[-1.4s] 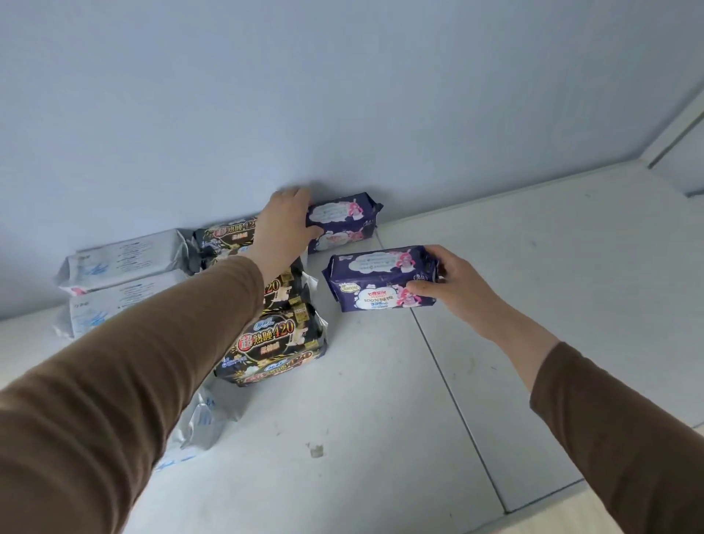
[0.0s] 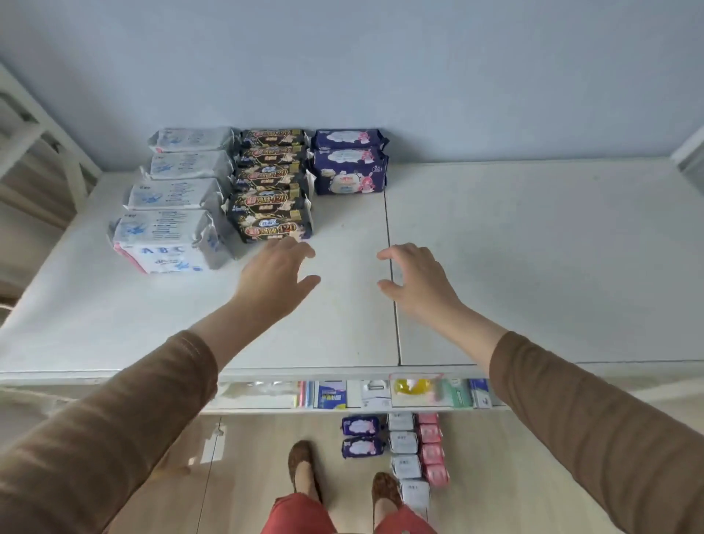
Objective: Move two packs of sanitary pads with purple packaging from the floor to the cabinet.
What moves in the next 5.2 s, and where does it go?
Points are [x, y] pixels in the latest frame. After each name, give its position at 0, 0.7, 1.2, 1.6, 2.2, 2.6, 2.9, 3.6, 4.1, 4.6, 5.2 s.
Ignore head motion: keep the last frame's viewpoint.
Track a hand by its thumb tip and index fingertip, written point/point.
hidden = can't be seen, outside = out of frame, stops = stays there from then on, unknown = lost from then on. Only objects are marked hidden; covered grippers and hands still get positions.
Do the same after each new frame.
purple sanitary pad pack: [361, 425] [361, 425] [361, 425] [361, 425] [364, 432] [345, 487] [326, 510] [308, 364] [366, 200] [356, 186] [353, 179]
purple sanitary pad pack: [362, 447] [362, 447] [362, 447] [362, 447] [355, 465] [376, 518] outside [403, 483] [408, 254] [382, 211] [357, 205]
left hand: [318, 274]/[311, 254] outside/[310, 515] [344, 518]/[339, 490] [347, 456]/[344, 436] [349, 443]/[351, 426] [337, 502]/[331, 485] [317, 516]/[300, 517] [280, 393]/[271, 347] [343, 206]/[338, 181] [335, 191]/[329, 167] [318, 188]/[314, 171]
right hand: [383, 281]/[381, 258] outside/[389, 503] [388, 512]/[391, 484] [380, 466]/[379, 444] [371, 471]/[368, 457] [389, 533]/[392, 509] outside/[402, 522] [443, 482]/[446, 411] [438, 271]/[441, 243] [406, 234]/[411, 213] [378, 223]/[384, 201]

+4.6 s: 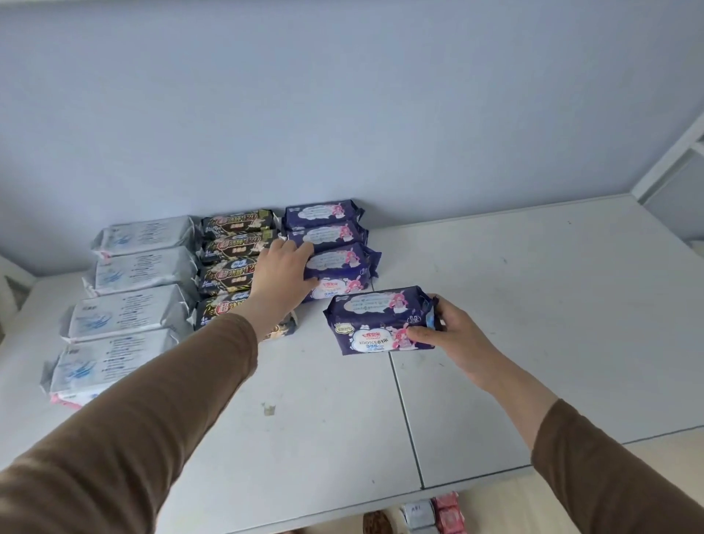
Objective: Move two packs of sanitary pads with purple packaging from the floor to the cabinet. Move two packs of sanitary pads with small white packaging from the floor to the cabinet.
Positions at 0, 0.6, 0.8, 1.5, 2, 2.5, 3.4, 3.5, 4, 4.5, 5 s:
purple sanitary pad pack: [381, 320] [346, 302] stops
small white ABC pad pack: [425, 531] [425, 531] [425, 531] [425, 531] [425, 531] [425, 531] outside outside outside outside [578, 499]
small white ABC pad pack: [418, 513] [418, 513] [418, 513] [418, 513] [418, 513] [418, 513] [422, 526] [423, 529] outside outside [451, 461]
left hand: [317, 280]/[307, 255] [300, 290]/[292, 268] [297, 310]/[290, 288] outside outside outside outside outside outside outside outside/[447, 482]
right hand: [406, 331]/[407, 304] [370, 310]/[372, 283] [367, 316]/[379, 280] outside/[450, 516] outside outside outside outside outside outside outside/[612, 486]

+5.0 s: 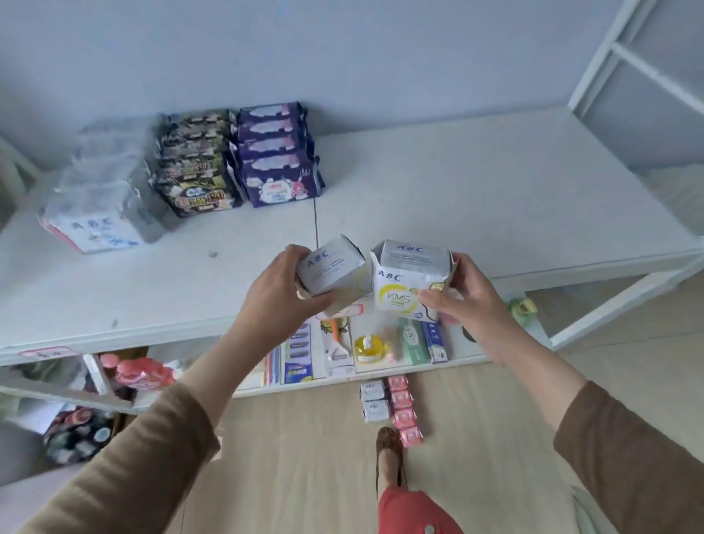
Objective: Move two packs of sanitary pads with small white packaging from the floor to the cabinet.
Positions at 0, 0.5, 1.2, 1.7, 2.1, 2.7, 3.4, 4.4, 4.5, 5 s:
small white ABC pad pack: [411, 280] [383, 169] [350, 152] [336, 143] [339, 144] [333, 136] stops
small white ABC pad pack: [334, 273] [349, 132] [331, 116] [328, 109] stops
small white ABC pad pack: [376, 410] [376, 410] [376, 410] [376, 410] [376, 410] [376, 410] [376, 410] [375, 414] [373, 417] [386, 439]
small white ABC pad pack: [372, 390] [372, 390] [372, 390] [372, 390] [372, 390] [372, 390] [372, 390] [373, 392] [374, 392] [365, 415]
left hand: [333, 297]/[312, 263] [342, 147]/[330, 119] [323, 125]/[315, 106] [298, 119]/[299, 105] [292, 134]/[292, 116] [345, 267]/[338, 243] [373, 485]/[368, 461] [371, 401]/[359, 381] [373, 403]/[363, 379] [367, 427]/[356, 413]
right hand: [421, 293]/[429, 262] [388, 178]/[398, 152] [352, 159]/[364, 137] [344, 152]/[348, 128] [343, 153]/[365, 125] [416, 257]/[410, 231] [430, 463]/[420, 440] [383, 425]/[384, 406] [383, 429]/[384, 410] [392, 450]/[393, 430]

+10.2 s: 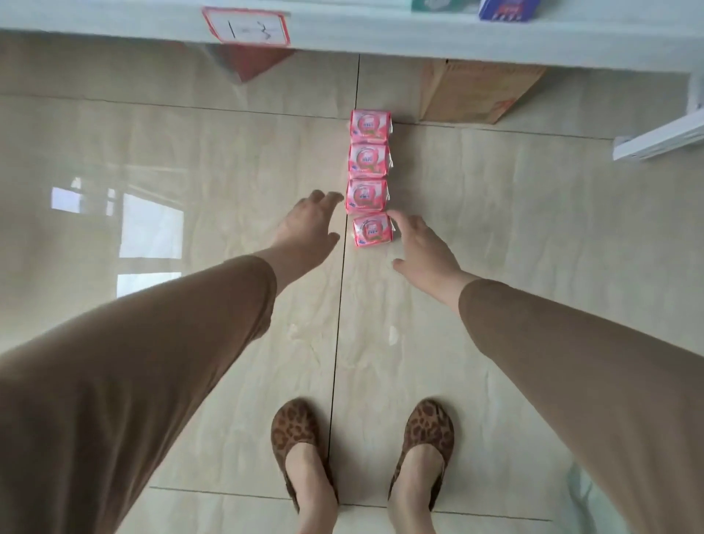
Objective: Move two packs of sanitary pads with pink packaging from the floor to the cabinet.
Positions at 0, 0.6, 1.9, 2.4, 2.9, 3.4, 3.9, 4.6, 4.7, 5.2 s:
small pink pad pack: [373, 229] [371, 246] hidden hidden hidden hidden hidden hidden hidden hidden
small pink pad pack: [366, 195] [364, 210] hidden hidden hidden hidden hidden hidden hidden hidden
left hand: [333, 233]/[339, 195] [353, 227]/[352, 199] unknown
right hand: [399, 261]/[390, 213] [381, 264]/[386, 238] unknown

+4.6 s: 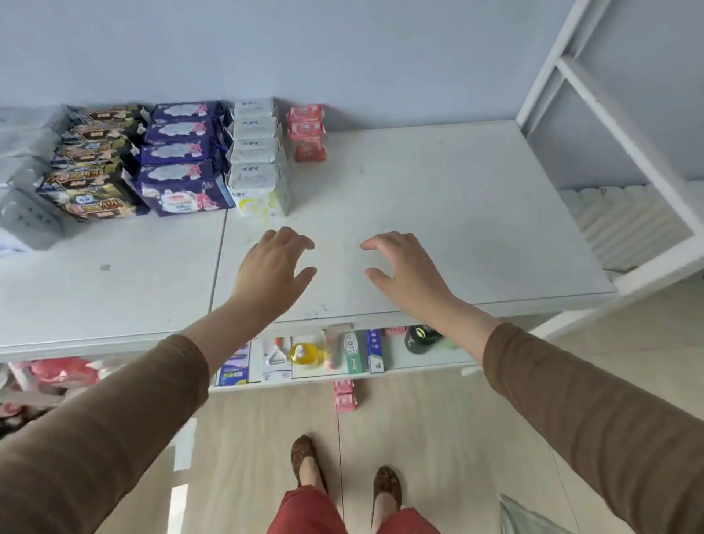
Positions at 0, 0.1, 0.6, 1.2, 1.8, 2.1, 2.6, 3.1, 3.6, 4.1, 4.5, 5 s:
small pink pad pack: [345, 402] [345, 402] [345, 402] [345, 402] [344, 404] [345, 419] [358, 447] [327, 406] [346, 257] [354, 184] [339, 180] [315, 178]
small pink pad pack: [343, 386] [343, 386] [343, 386] [343, 386] [345, 384] [345, 397] [331, 433] [256, 428] [278, 254] [312, 151] [308, 148] [306, 143]
left hand: [312, 269]/[310, 247] [314, 305]/[314, 283] [309, 460]/[310, 441] [330, 440]/[326, 424] [337, 390]/[341, 372] [340, 405]/[340, 389] [334, 441]/[329, 422] [267, 446]/[254, 405] [284, 276]/[270, 242] [312, 163]/[303, 139] [304, 158]/[295, 140] [288, 144]/[291, 127]
right hand: [372, 269]/[366, 249] [376, 305]/[368, 284] [366, 450]/[360, 432] [359, 438]/[365, 417] [349, 413]/[349, 394] [351, 427]/[350, 408] [357, 458]/[362, 435] [334, 425]/[340, 387] [352, 277]/[361, 242] [360, 197]/[366, 177] [345, 190]/[350, 174] [323, 190]/[325, 168]

